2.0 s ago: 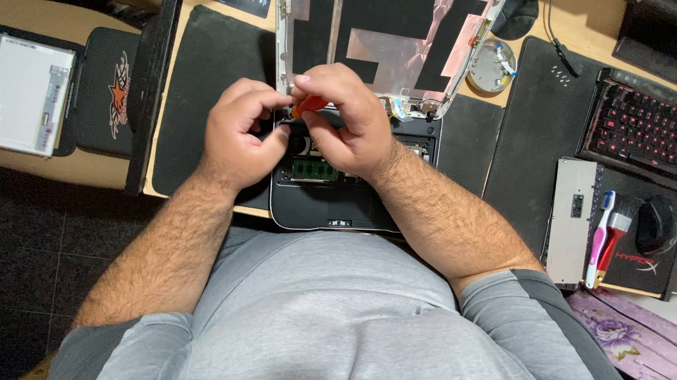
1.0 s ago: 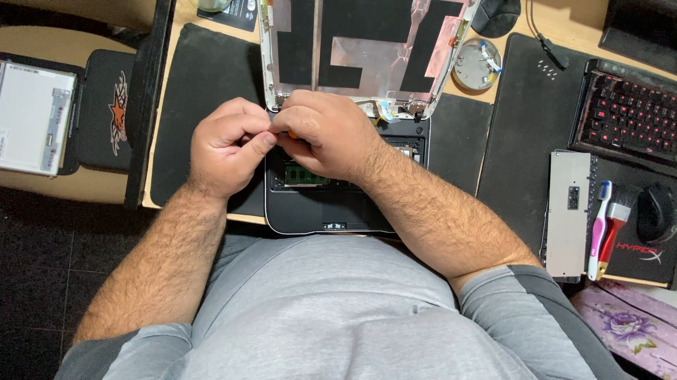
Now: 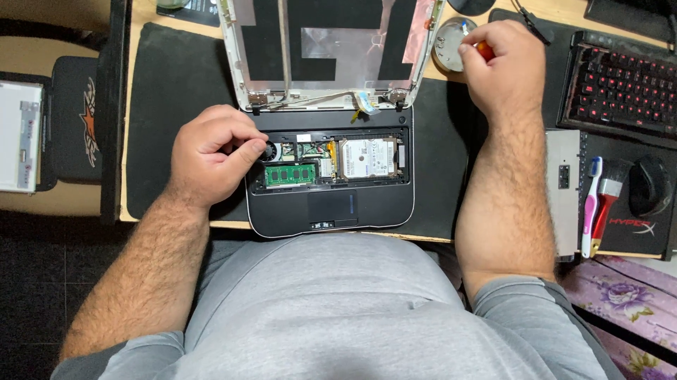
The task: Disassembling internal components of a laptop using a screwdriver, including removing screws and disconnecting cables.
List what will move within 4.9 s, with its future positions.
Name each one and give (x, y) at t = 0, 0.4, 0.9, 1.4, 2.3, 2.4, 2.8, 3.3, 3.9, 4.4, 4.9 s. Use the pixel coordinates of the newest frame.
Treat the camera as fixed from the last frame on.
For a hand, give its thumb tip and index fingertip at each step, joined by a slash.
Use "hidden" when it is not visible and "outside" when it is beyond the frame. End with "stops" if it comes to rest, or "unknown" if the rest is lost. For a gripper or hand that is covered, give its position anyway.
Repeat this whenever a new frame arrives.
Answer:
orange-handled screwdriver: (483, 50) (477, 50) (374, 157) hidden hidden hidden hidden hidden (330, 191) hidden hidden
left hand: (263, 138)/(262, 142) (264, 139)/(261, 142) (263, 139)/(262, 139) (265, 140)/(263, 140) (268, 141)/(268, 143) (269, 143)/(269, 143) (271, 143)/(271, 144) (334, 197)/(334, 199) (345, 201)/(324, 185) (326, 193)/(319, 193) (327, 193)/(322, 191)
right hand: (466, 48)/(465, 45) (459, 45)/(461, 42) (382, 162)/(373, 146) (328, 186)/(323, 178) (324, 211)/(310, 196) (328, 198)/(312, 188) (328, 200)/(316, 195) (345, 196)/(323, 209) (316, 210)/(325, 210) (334, 206)/(312, 201) (334, 207)/(311, 200)

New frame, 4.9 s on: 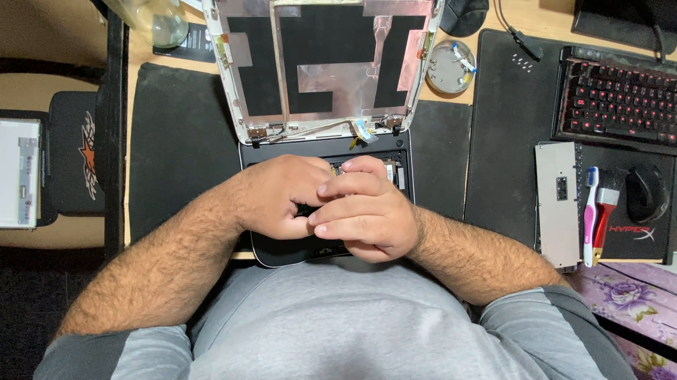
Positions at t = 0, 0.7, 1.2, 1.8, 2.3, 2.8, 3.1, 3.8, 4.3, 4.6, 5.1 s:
orange-handled screwdriver: hidden (328, 221) (330, 220) (326, 216) (324, 211) (340, 205) (357, 195) hidden hidden hidden hidden
left hand: (331, 222)/(325, 220) (341, 221)/(325, 215) (338, 224)/(326, 213) (339, 217)/(319, 211) (330, 221)/(319, 204) (315, 176)/(313, 177) (330, 201)/(335, 185) (347, 209)/(332, 204) (348, 209)/(327, 203) (349, 215)/(326, 205) (346, 180)/(353, 174)
right hand: (338, 239)/(315, 234) (321, 250)/(314, 239) (322, 250)/(317, 241) (328, 233)/(311, 232) (324, 227)/(313, 226) (336, 213)/(323, 220) (352, 203)/(354, 204) (356, 197)/(348, 197) (335, 197)/(329, 192) (331, 209)/(327, 197) (348, 169)/(347, 165)

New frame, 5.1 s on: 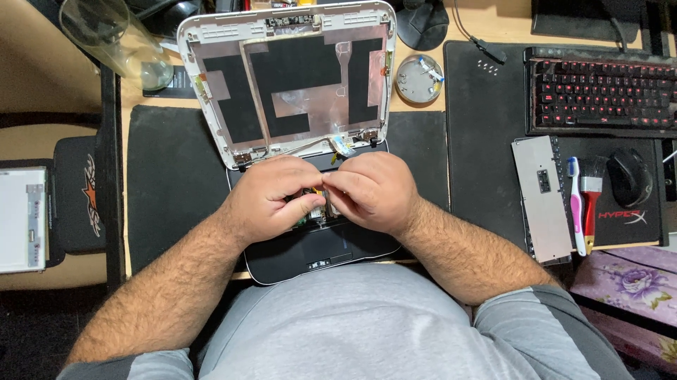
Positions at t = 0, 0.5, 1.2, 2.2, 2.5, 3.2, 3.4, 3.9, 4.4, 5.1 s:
orange-handled screwdriver: hidden hidden hidden (425, 135) (418, 136) (408, 163) (403, 164) (383, 168) (391, 163) (389, 165)
left hand: (325, 193)/(331, 187) (323, 192)/(326, 173) (260, 150)/(261, 153) (181, 108)/(173, 94) (198, 115)/(188, 106) (220, 124)/(217, 125) (220, 124)/(217, 126) (222, 127)/(219, 127) (229, 128)/(223, 129) (232, 130)/(228, 133)
right hand: (328, 183)/(326, 179) (351, 153)/(349, 150) (408, 83)/(409, 82) (402, 131)/(402, 128) (428, 131)/(429, 123) (396, 158)/(398, 153) (386, 161)/(390, 158) (382, 171)/(383, 161) (398, 162)/(396, 156) (407, 160)/(395, 163)

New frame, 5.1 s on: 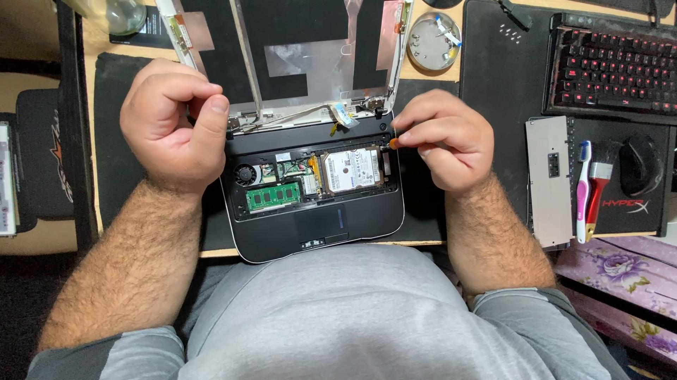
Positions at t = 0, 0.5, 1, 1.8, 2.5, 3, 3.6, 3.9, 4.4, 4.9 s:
orange-handled screwdriver: (397, 142) (409, 142) (399, 146) (401, 143) (411, 142) stops
left hand: (218, 92)/(214, 95) (232, 100)/(228, 103) (357, 167)/(361, 137) (383, 140)/(388, 124) (376, 139)/(378, 133) (374, 144)/(374, 138) (371, 150)/(372, 140) stops
right hand: (418, 137)/(404, 141) (400, 149)/(409, 129) (404, 158)/(408, 147) (421, 148)/(405, 139) (394, 141)/(401, 133) (402, 139)/(397, 127) (392, 139)/(390, 126) (401, 138)/(403, 127) (396, 136)/(395, 128) (399, 136)/(397, 128)

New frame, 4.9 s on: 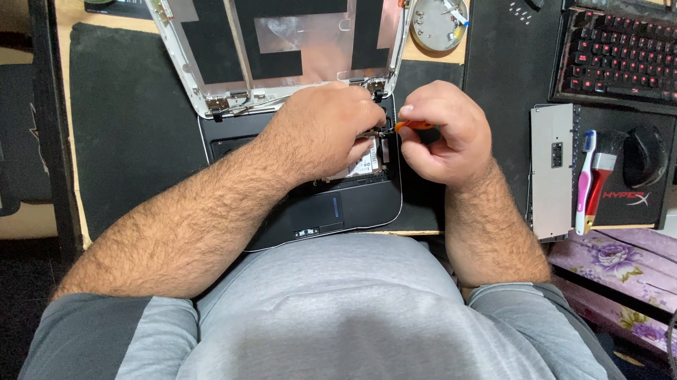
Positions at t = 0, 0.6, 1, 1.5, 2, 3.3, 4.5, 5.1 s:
orange-handled screwdriver: (414, 126) (410, 126) (404, 130) (409, 133) (402, 127) (416, 124) hidden (435, 109)
left hand: (373, 139)/(371, 124) (372, 139)/(371, 124) (371, 139)/(371, 123) (370, 140)/(369, 123) (371, 139)/(371, 123) (369, 142)/(372, 124) (383, 118)/(372, 129) (384, 138)/(378, 122)
right hand: (399, 121)/(398, 112) (398, 124)/(392, 113) (395, 131)/(391, 121) (389, 130)/(386, 120) (402, 122)/(394, 115) (398, 122)/(403, 107) (384, 118)/(389, 117) (409, 95)/(411, 95)

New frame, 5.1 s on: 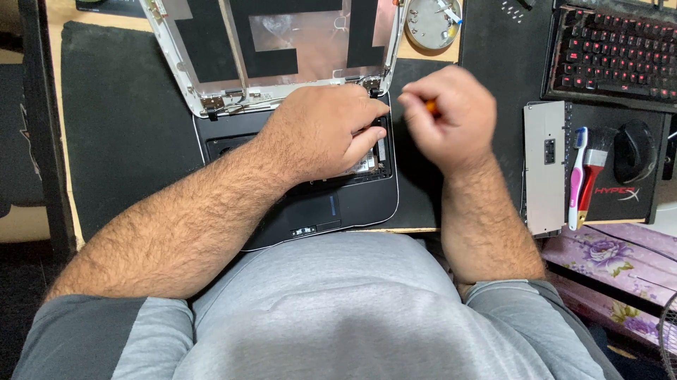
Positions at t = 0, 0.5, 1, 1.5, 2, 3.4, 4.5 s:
orange-handled screwdriver: (431, 107) (457, 48) (489, 51) (414, 160) (402, 166) (396, 168) hidden
left hand: (381, 136)/(375, 120) (376, 144)/(373, 125) (371, 140)/(367, 127) (367, 143)/(369, 139) (372, 137)/(375, 147) stops
right hand: (405, 93)/(407, 93) (440, 39)/(440, 37) (469, 50)/(478, 28) (420, 162)/(433, 155) (406, 171)/(414, 167) (400, 175)/(405, 174) (396, 171)/(393, 178)

